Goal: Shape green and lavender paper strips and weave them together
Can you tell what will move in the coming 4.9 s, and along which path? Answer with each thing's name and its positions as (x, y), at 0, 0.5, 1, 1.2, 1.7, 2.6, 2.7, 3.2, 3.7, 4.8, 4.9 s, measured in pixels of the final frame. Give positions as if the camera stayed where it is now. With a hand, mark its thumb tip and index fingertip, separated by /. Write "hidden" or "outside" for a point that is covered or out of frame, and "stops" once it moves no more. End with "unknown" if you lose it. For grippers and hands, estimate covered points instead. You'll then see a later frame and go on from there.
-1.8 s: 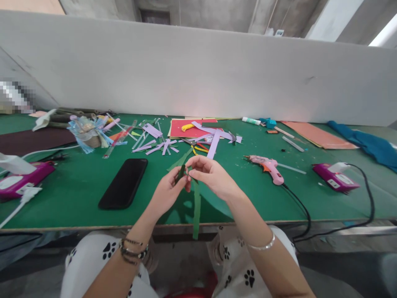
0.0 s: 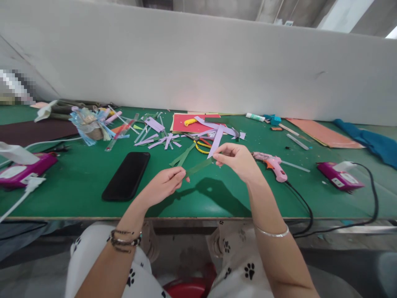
green paper strip: (198, 167) (192, 178) (185, 171) (186, 172) (187, 171) (187, 173) (187, 173) (186, 173) (187, 167) (192, 155) (194, 160)
left hand: (189, 173)/(186, 185) (185, 180)/(181, 191) (182, 175)/(178, 177) (182, 174)/(181, 177) (185, 173)/(186, 182) (185, 173)/(187, 181) (184, 173)/(185, 181) (183, 174)/(184, 182) (173, 166)/(175, 175) (163, 160)/(164, 169) (167, 163)/(167, 167)
right hand: (211, 156)/(213, 158) (202, 175)/(198, 167) (191, 176)/(192, 186) (190, 175)/(191, 184) (190, 174)/(190, 178) (190, 176)/(191, 184) (191, 176)/(191, 183) (191, 176)/(192, 183) (200, 170)/(202, 177) (224, 149)/(225, 160) (222, 153)/(225, 165)

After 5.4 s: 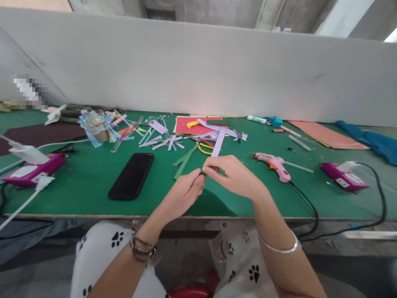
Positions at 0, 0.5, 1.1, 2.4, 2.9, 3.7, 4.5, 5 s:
green paper strip: (202, 172) (201, 167) (171, 167) stops
long lavender paper strip: (218, 143) (218, 143) (216, 147) (216, 193) (207, 196) (200, 195) stops
left hand: (205, 176)/(201, 190) (197, 171)/(196, 184) (166, 172)/(167, 177) (198, 197)/(202, 192) (191, 198)/(188, 204) (188, 198)/(184, 206) (187, 196)/(180, 203) (185, 199)/(179, 203)
right hand: (202, 170)/(210, 180) (203, 158)/(216, 172) (210, 145)/(218, 140) (227, 193)/(222, 194) (212, 197)/(211, 201) (204, 193)/(205, 202) (200, 191)/(207, 200) (202, 191)/(207, 199)

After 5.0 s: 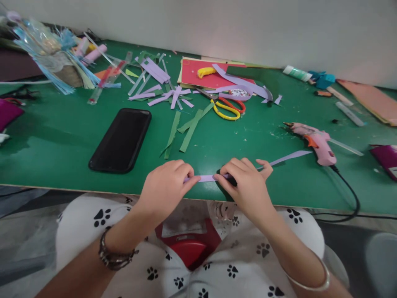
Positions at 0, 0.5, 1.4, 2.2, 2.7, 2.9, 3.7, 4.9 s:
long lavender paper strip: (213, 178) (212, 178) (203, 178) (209, 177) (222, 177) (228, 177) (232, 176) (241, 177)
left hand: (195, 178)/(187, 182) (188, 177)/(181, 182) (184, 176)/(172, 184) (181, 179)/(189, 175) (200, 191)/(198, 185) (211, 204)/(209, 180) (214, 207)/(216, 178) (222, 206)/(226, 177)
right hand: (218, 170)/(223, 180) (216, 172)/(220, 180) (206, 171)/(214, 182) (206, 172)/(213, 181) (224, 171)/(228, 181) (232, 170)/(236, 182) (233, 170)/(239, 181) (258, 173)/(265, 185)

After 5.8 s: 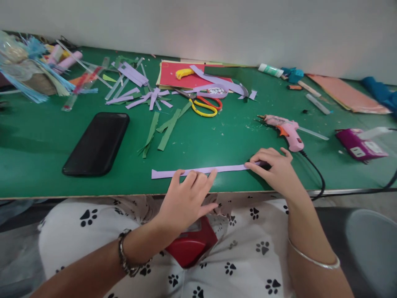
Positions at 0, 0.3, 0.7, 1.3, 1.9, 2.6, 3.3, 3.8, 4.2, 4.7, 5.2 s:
long lavender paper strip: (221, 169) (220, 169) (220, 169) (219, 169) (223, 168) (217, 169) (217, 169) (215, 170) (217, 169) (205, 172) (208, 183)
left hand: (215, 201)/(214, 171) (213, 198)/(213, 171) (210, 197)/(213, 171) (208, 195)/(212, 171) (225, 198)/(224, 169) (219, 198)/(221, 169) (212, 194)/(213, 172) (185, 195)/(189, 173) (180, 198)/(184, 174) (166, 199)/(166, 175) (201, 187)/(197, 181)
right hand: (245, 160)/(249, 170) (246, 161)/(252, 171) (253, 160)/(258, 171) (261, 161)/(266, 169) (265, 161)/(269, 169) (269, 160)/(273, 162) (221, 196)/(222, 167) (246, 185)/(238, 165) (265, 180)/(257, 162) (231, 177)/(224, 169) (212, 181)/(209, 182)

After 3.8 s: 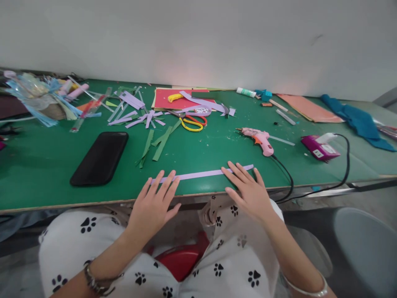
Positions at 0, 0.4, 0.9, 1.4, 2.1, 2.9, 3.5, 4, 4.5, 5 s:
long lavender paper strip: (202, 175) (204, 174) (193, 176) (195, 185) (167, 147) (145, 144) (161, 155) (178, 151) (191, 132) (182, 156)
left hand: (176, 198)/(180, 179) (172, 201)/(176, 179) (160, 200)/(160, 181) (190, 188)/(187, 185) (165, 145)/(158, 159) (137, 147)/(126, 162) (175, 152)/(174, 163) (167, 147)/(166, 155) (98, 119)/(105, 126) (180, 154)/(176, 164)
right hand: (228, 185)/(221, 170) (244, 181)/(238, 167) (214, 179)/(210, 173) (197, 182)/(197, 185) (174, 145)/(178, 150) (227, 120)/(224, 126) (180, 155)/(190, 162) (200, 148)/(208, 158) (222, 138)/(228, 148) (195, 149)/(194, 159)

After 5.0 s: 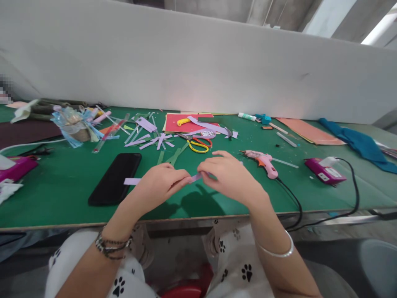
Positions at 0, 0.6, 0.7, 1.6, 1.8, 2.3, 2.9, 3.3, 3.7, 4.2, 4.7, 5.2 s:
long lavender paper strip: (192, 179) (191, 174) (189, 169) (169, 176) (174, 177) (194, 159) (175, 179) (191, 180) (185, 172) (159, 165) (168, 176) (165, 165)
left hand: (192, 177)/(186, 186) (187, 173)/(183, 181) (183, 170)/(179, 178) (183, 174)/(181, 179) (186, 173)/(180, 185) (151, 155)/(151, 163) (181, 168)/(181, 167) (196, 179)/(184, 192) (183, 168)/(172, 182) (161, 161)/(150, 176) (186, 175)/(179, 184) (156, 160)/(154, 171)
right hand: (203, 172)/(202, 182) (201, 171)/(201, 179) (206, 166)/(205, 174) (192, 175)/(198, 181) (190, 175)/(198, 183) (228, 160)/(234, 171) (209, 173)/(211, 181) (203, 175)/(204, 186) (211, 170)/(209, 175) (225, 149)/(220, 151) (189, 175)/(196, 180) (205, 164)/(213, 172)

